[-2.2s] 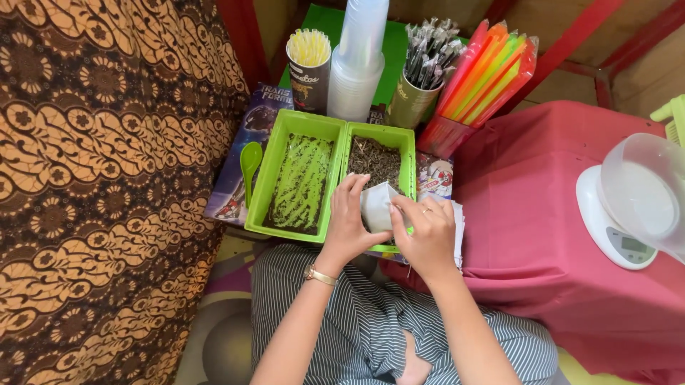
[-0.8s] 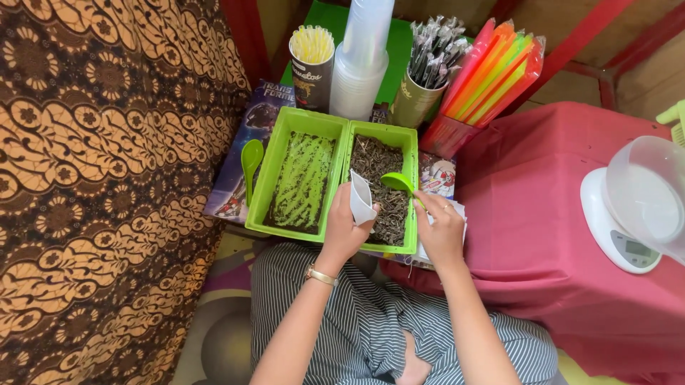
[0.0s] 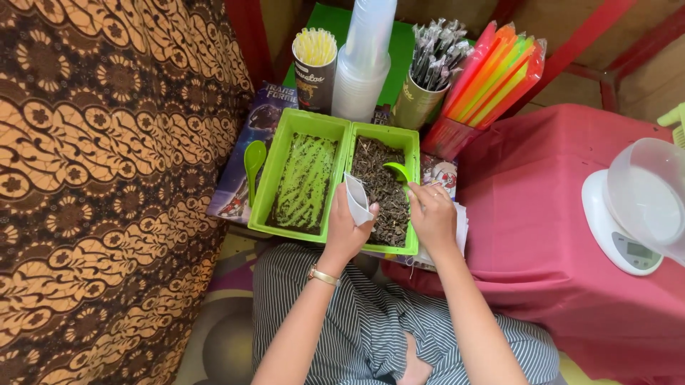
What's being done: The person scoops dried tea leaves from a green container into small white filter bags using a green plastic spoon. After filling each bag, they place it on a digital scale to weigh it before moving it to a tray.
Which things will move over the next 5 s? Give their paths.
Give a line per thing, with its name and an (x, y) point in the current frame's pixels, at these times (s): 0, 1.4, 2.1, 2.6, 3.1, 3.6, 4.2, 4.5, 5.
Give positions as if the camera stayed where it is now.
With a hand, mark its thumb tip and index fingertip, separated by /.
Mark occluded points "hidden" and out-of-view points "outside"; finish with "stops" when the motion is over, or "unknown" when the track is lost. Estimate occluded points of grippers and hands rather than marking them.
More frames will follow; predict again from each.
white filter bag: (358, 201) (375, 202) (379, 203) (377, 203) (374, 201) (371, 202) (391, 200) stops
green plastic spoon: (401, 173) (420, 190) (419, 192) (414, 190) (431, 176) (399, 186) (399, 173) stops
left hand: (377, 204)/(358, 184) (373, 217)/(362, 182) (375, 217)/(368, 184) (382, 217)/(369, 184) (381, 217)/(364, 185) (386, 218)/(363, 196) (380, 216)/(371, 199) (380, 212)/(382, 207) (381, 213)/(383, 204)
right hand: (409, 192)/(408, 184) (460, 198)/(452, 191) (458, 199)/(451, 197) (436, 211)/(427, 206) (471, 194)/(462, 187) (421, 207)/(440, 184) (402, 202)/(396, 214) (386, 215)/(393, 218) (395, 210)/(393, 211)

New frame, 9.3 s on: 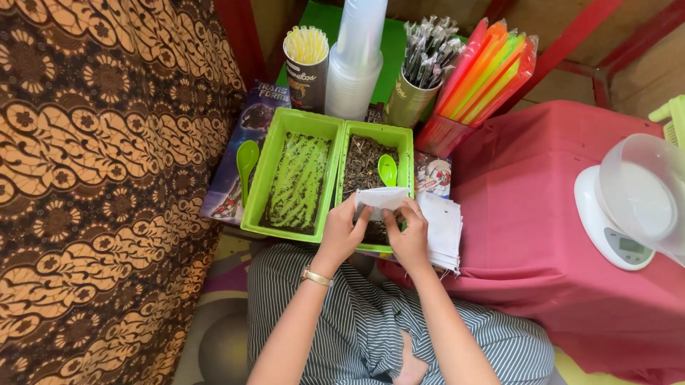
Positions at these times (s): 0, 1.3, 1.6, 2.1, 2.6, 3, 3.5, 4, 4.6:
white filter bag: (381, 200) (383, 210) (377, 218) (377, 213) (376, 205) (374, 204) (369, 200) stops
green plastic spoon: (389, 178) (389, 178) (389, 178) (389, 178) (388, 181) (387, 174) (401, 179) (403, 193) (427, 188)
left hand: (370, 207)/(371, 205) (376, 217)/(374, 216) (365, 219)/(373, 208) (368, 216)/(379, 201) (370, 210)/(371, 199) (363, 213)/(367, 204) (363, 211)/(365, 198) (367, 209)/(367, 192) (366, 210)/(365, 190)
right hand: (382, 209)/(388, 222) (397, 213)/(398, 211) (396, 224)/(389, 220) (398, 218)/(387, 206) (404, 211)/(404, 201) (410, 198)/(410, 193) (418, 188)/(413, 181) (438, 196)/(431, 192) (486, 190)/(479, 186)

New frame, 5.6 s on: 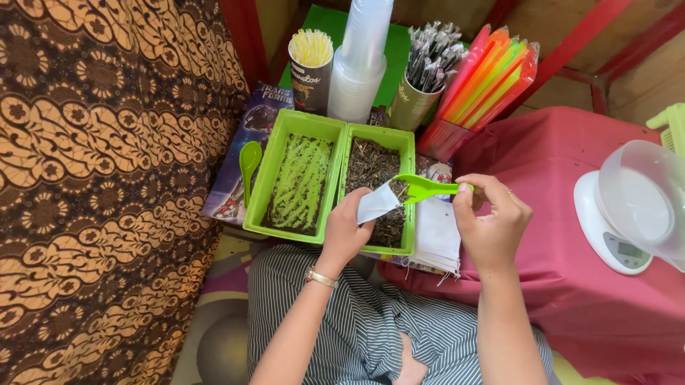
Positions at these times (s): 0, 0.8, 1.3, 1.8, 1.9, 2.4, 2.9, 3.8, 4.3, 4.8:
green plastic spoon: (423, 188) (419, 182) (425, 180) (434, 177) (440, 175) (403, 190) (394, 179) stops
left hand: (373, 214)/(371, 192) (373, 211)/(372, 194) (373, 211)/(371, 194) (373, 211)/(371, 193) (371, 209)/(364, 191) (367, 203)/(372, 208) (364, 209)/(372, 202) (379, 217)/(378, 208) (378, 220)/(377, 197) (375, 217)/(374, 208)
right hand: (465, 185)/(456, 183) (462, 190)/(455, 187) (467, 194)/(460, 191) (486, 194)/(480, 190) (490, 191)/(485, 186) (409, 209)/(416, 191) (386, 215)/(389, 201) (395, 211)/(388, 208) (388, 215)/(389, 213) (387, 216)/(387, 210)

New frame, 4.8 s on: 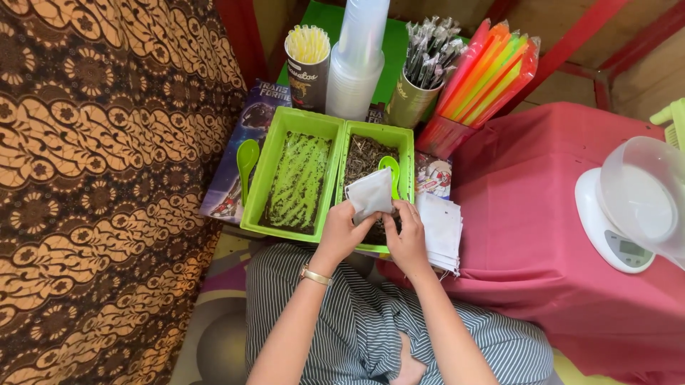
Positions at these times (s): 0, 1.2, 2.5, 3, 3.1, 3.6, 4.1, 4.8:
white filter bag: (371, 195) (379, 206) (380, 209) (381, 212) (385, 206) (377, 203) (374, 198) (379, 209)
left hand: (373, 215)/(373, 206) (382, 221)/(366, 221) (375, 216)/(374, 211) (378, 215)/(380, 210) (384, 221)/(377, 200) (381, 224)/(376, 205) (377, 214)/(375, 200) (371, 215)/(374, 210)
right hand: (386, 214)/(386, 207) (395, 211)/(390, 210) (385, 212)/(385, 212) (383, 212)/(384, 214) (391, 210)/(390, 214) (393, 203)/(394, 202) (405, 199)/(403, 193) (408, 208)/(410, 199)

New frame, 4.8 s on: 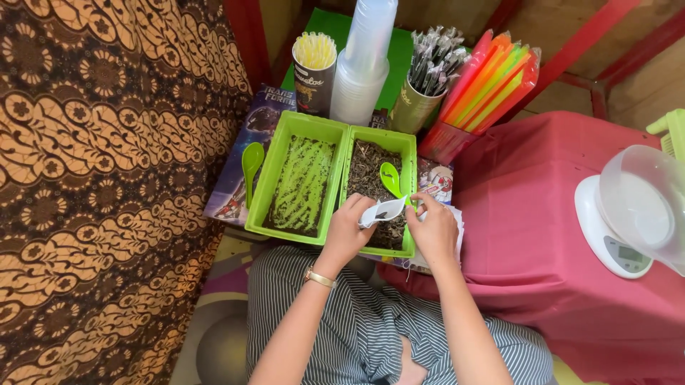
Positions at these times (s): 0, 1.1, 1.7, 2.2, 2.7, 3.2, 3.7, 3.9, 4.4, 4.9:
white filter bag: (382, 212) (368, 201) (375, 204) stops
green plastic spoon: (393, 185) (404, 194) (432, 188) (417, 188) (416, 184) (416, 181) (417, 182) (415, 181) (436, 179) (397, 190)
left hand: (374, 218)/(377, 212) (370, 207)/(368, 214) (369, 211)/(369, 208) (370, 216)/(370, 210) (375, 220)/(373, 207) (376, 218)/(374, 203) (377, 219)/(376, 202) (378, 219)/(378, 200) stops
right hand: (410, 211)/(412, 203) (431, 203)/(428, 198) (476, 200)/(471, 196) (472, 200)/(468, 195) (470, 194)/(465, 188) (470, 194)/(464, 188) (469, 195)/(464, 189) (466, 197)/(462, 190) (490, 197)/(486, 189) (423, 209)/(432, 195)

